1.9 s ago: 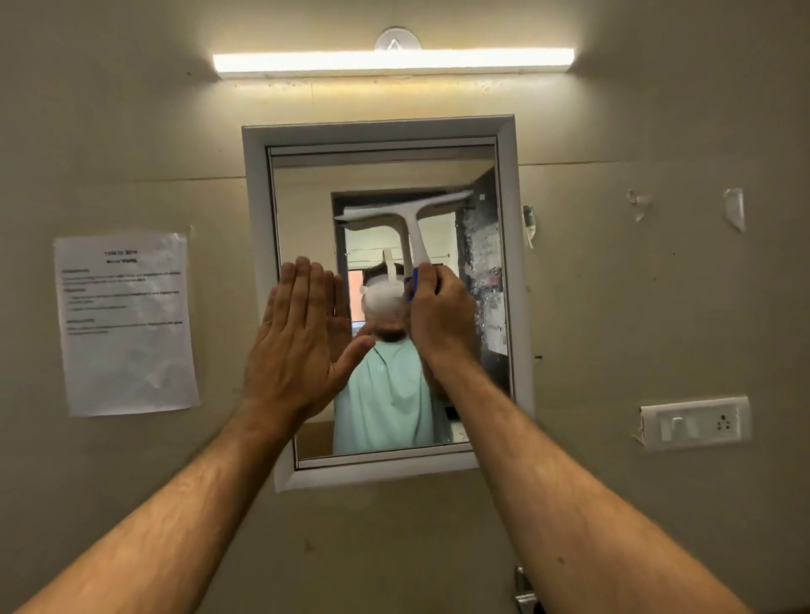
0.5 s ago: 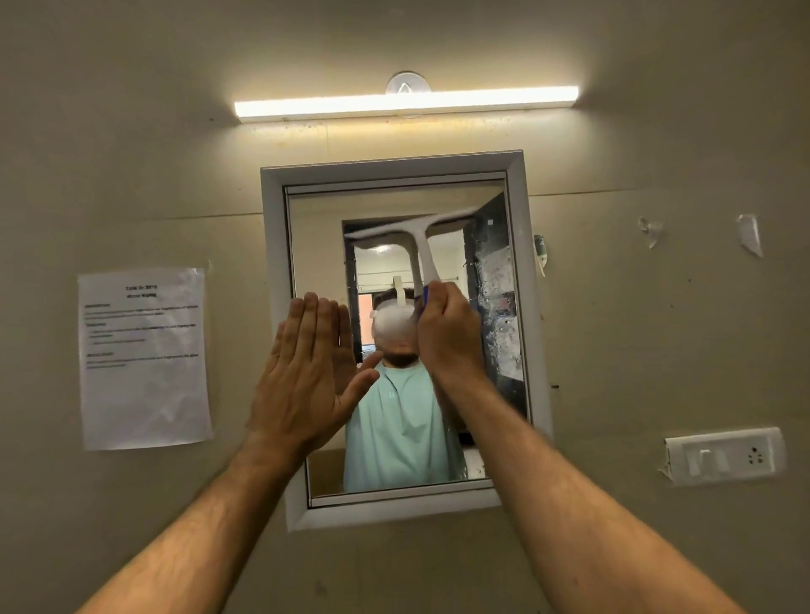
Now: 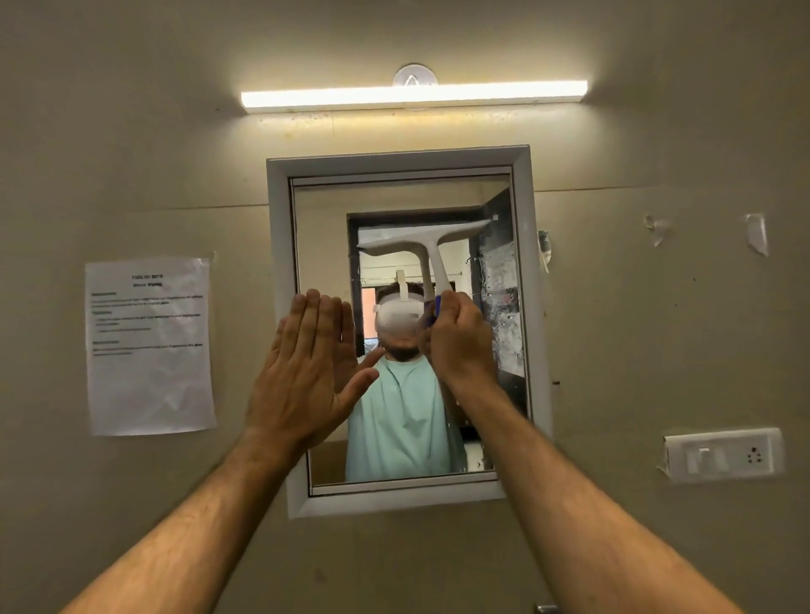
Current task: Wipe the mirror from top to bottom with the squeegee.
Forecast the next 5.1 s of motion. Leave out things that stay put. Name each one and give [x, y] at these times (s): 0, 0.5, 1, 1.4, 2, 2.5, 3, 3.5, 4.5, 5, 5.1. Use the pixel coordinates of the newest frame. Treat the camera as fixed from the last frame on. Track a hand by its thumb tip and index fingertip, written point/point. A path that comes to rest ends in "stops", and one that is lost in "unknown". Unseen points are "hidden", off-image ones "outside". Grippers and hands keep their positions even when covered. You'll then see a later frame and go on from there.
white squeegee with blue grip: [434, 256] [437, 244] [433, 285] [445, 277] [441, 323] [446, 332] [459, 347] [449, 336] [453, 388] [456, 412] [450, 375]
left hand: [372, 368]/[327, 299] [366, 369]/[324, 299] [371, 383]/[329, 309] [376, 393]/[330, 321] [383, 410]/[335, 338] [374, 429]/[321, 358] [386, 448]/[334, 375] [399, 440]/[347, 368] [397, 453]/[346, 379] [389, 455]/[339, 380] [389, 450]/[337, 376]
right hand: [449, 286]/[432, 303] [446, 270]/[426, 288] [448, 316]/[428, 337] [458, 307]/[438, 326] [455, 362]/[438, 372] [461, 372]/[445, 387] [473, 386]/[456, 400] [461, 374]/[449, 382] [469, 435]/[456, 436] [470, 459]/[457, 464] [467, 426]/[453, 427]

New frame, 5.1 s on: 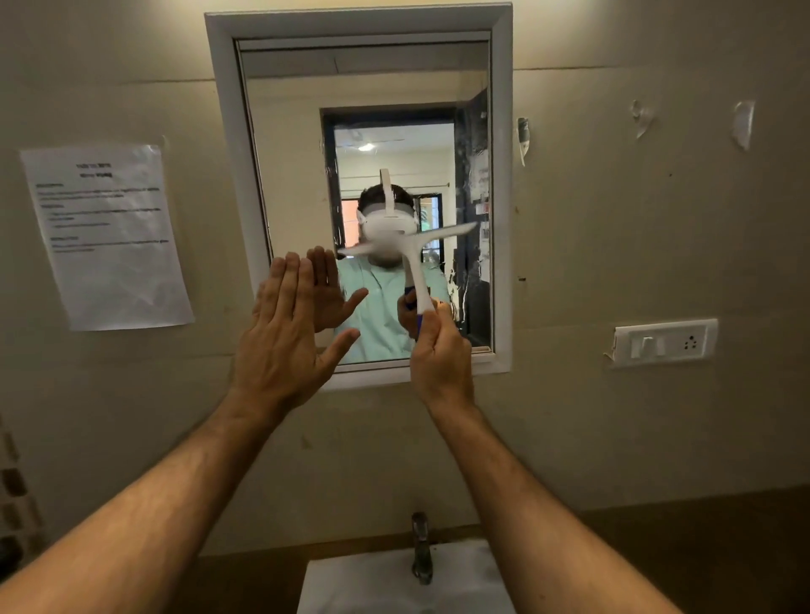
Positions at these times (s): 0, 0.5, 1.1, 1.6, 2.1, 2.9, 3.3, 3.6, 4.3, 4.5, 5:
white squeegee with blue grip: [415, 263] [409, 291] [388, 301] [390, 330] [410, 353] [428, 295] [428, 354] [429, 307] [441, 350] [430, 346] [416, 383]
left hand: [354, 328]/[302, 262] [346, 331]/[296, 263] [285, 342]/[233, 276] [299, 345]/[252, 278] [342, 349]/[290, 285] [379, 365]/[334, 300] [372, 361]/[328, 293] [379, 357]/[332, 288] [375, 367]/[332, 301] [363, 368]/[320, 304] [322, 396]/[279, 335]
right hand: [428, 309]/[417, 312] [421, 333]/[409, 343] [402, 350]/[388, 365] [402, 373]/[390, 391] [422, 397]/[412, 413] [444, 336]/[434, 346] [439, 395]/[429, 413] [442, 350]/[431, 360] [451, 395]/[438, 411] [444, 389]/[431, 408] [426, 429]/[411, 451]

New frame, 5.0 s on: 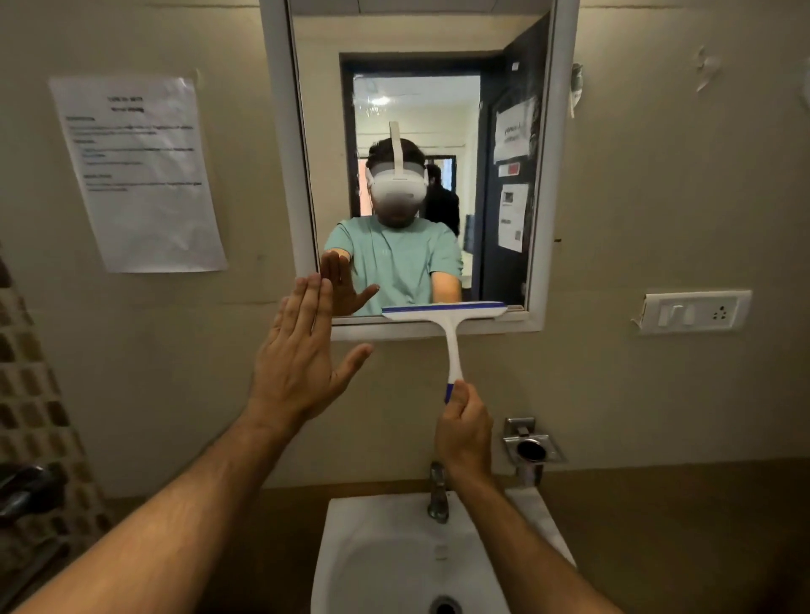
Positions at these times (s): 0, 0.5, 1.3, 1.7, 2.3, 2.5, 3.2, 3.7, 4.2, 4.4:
white squeegee with blue grip: [452, 337] [455, 336] [459, 298] [428, 335] [394, 335] [380, 283] [397, 318] [479, 232] [490, 177] [487, 206]
left hand: [367, 341]/[322, 281] [380, 352]/[337, 288] [396, 337]/[350, 273] [342, 342]/[299, 279] [314, 344]/[269, 288] [322, 341]/[275, 284] [336, 346]/[289, 286] [392, 303]/[344, 238] [405, 251]/[356, 187] [410, 249]/[362, 182]
right hand: [460, 381]/[445, 400] [465, 376]/[451, 395] [471, 339]/[456, 358] [436, 374]/[421, 388] [402, 379]/[390, 397] [389, 332]/[377, 345] [405, 361]/[392, 376] [491, 272]/[475, 281] [504, 217]/[484, 238] [500, 246]/[482, 262]

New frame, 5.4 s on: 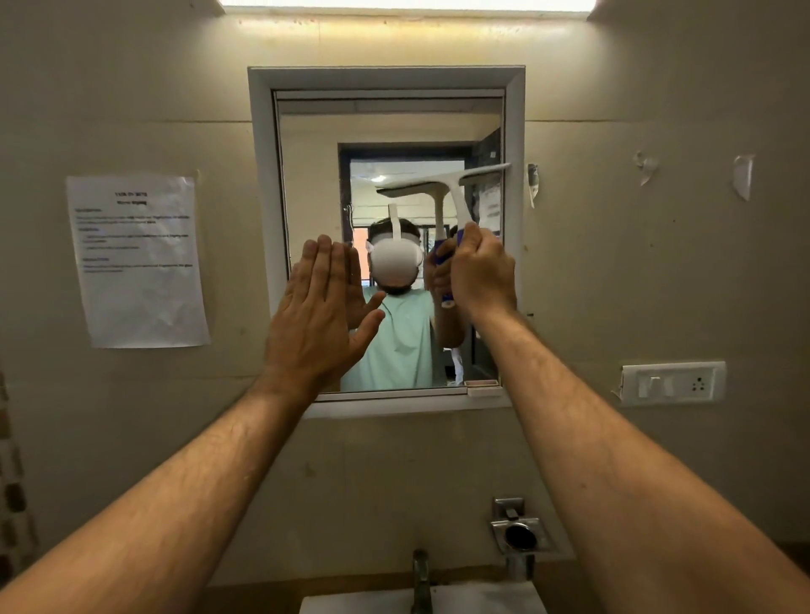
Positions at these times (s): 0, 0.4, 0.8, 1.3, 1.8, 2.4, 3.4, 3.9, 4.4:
white squeegee with blue grip: [457, 196] [456, 239] [470, 179] [455, 143] [450, 232] [455, 208] [456, 269] [436, 204] [455, 265]
left hand: [379, 308]/[335, 243] [375, 306]/[333, 241] [379, 304]/[336, 239] [377, 288]/[332, 223] [373, 310]/[332, 246] [381, 309]/[343, 242] [376, 328]/[337, 268] [380, 334]/[339, 270] [364, 337]/[320, 277]
right hand: [475, 220]/[452, 244] [475, 268]/[457, 288] [483, 210]/[463, 227] [470, 183]/[456, 188] [464, 272]/[445, 288] [471, 245]/[451, 262] [478, 313]/[460, 327] [454, 248]/[446, 254] [470, 309]/[452, 323]

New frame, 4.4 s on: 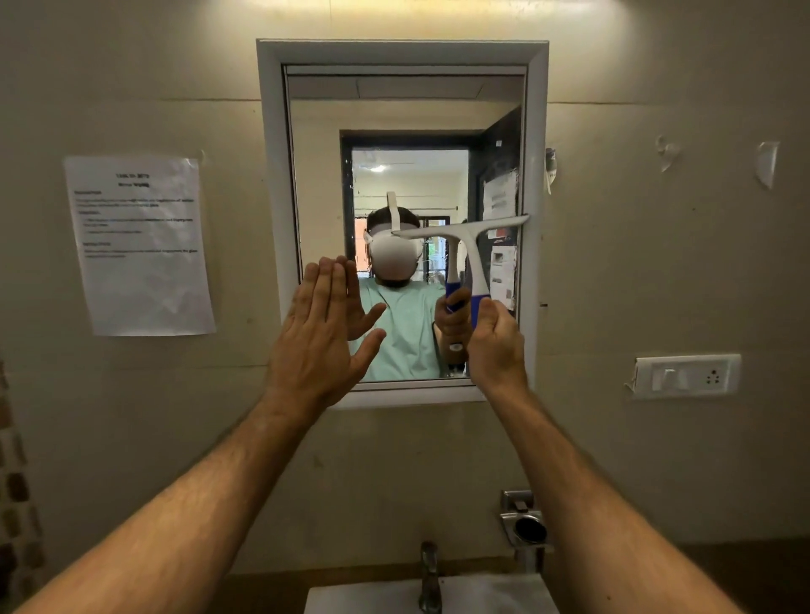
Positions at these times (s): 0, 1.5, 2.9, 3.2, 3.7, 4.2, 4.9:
white squeegee with blue grip: [473, 252] [474, 316] [485, 274] [474, 137] [477, 230] [472, 242] [472, 267]
left hand: [379, 325]/[333, 262] [389, 355]/[344, 290] [379, 338]/[335, 275] [396, 300]/[356, 233] [392, 296]/[351, 230] [381, 309]/[341, 244] [369, 325]/[327, 261]
right hand: [489, 297]/[468, 312] [489, 362]/[473, 374] [501, 323]/[480, 347] [493, 160]/[468, 185] [497, 262]/[473, 284] [492, 277]/[468, 298] [493, 303]/[471, 321]

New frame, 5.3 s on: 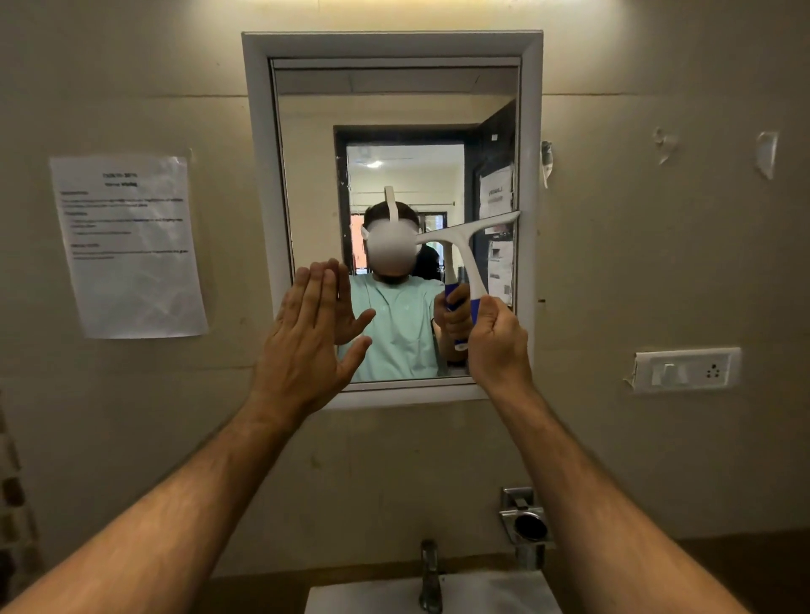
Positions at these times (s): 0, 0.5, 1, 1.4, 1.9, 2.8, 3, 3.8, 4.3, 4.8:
white squeegee with blue grip: [467, 254] [470, 314] [450, 172] [470, 139] [471, 244] [463, 312] [463, 351] [452, 400] [383, 147] [379, 307]
left hand: [367, 334]/[324, 269] [369, 345]/[326, 278] [377, 313]/[335, 244] [371, 270]/[324, 201] [371, 292]/[328, 223] [352, 356]/[304, 288] [347, 370]/[298, 303] [328, 373]/[278, 307] [306, 286]/[247, 215] [290, 298]/[229, 223]
right hand: [489, 292]/[469, 309] [490, 356]/[475, 370] [471, 217]/[475, 203] [486, 183]/[484, 162] [485, 289]/[483, 273] [475, 365]/[475, 350] [475, 406]/[476, 391] [462, 456]/[462, 441] [391, 192]/[400, 175] [388, 361]/[394, 340]

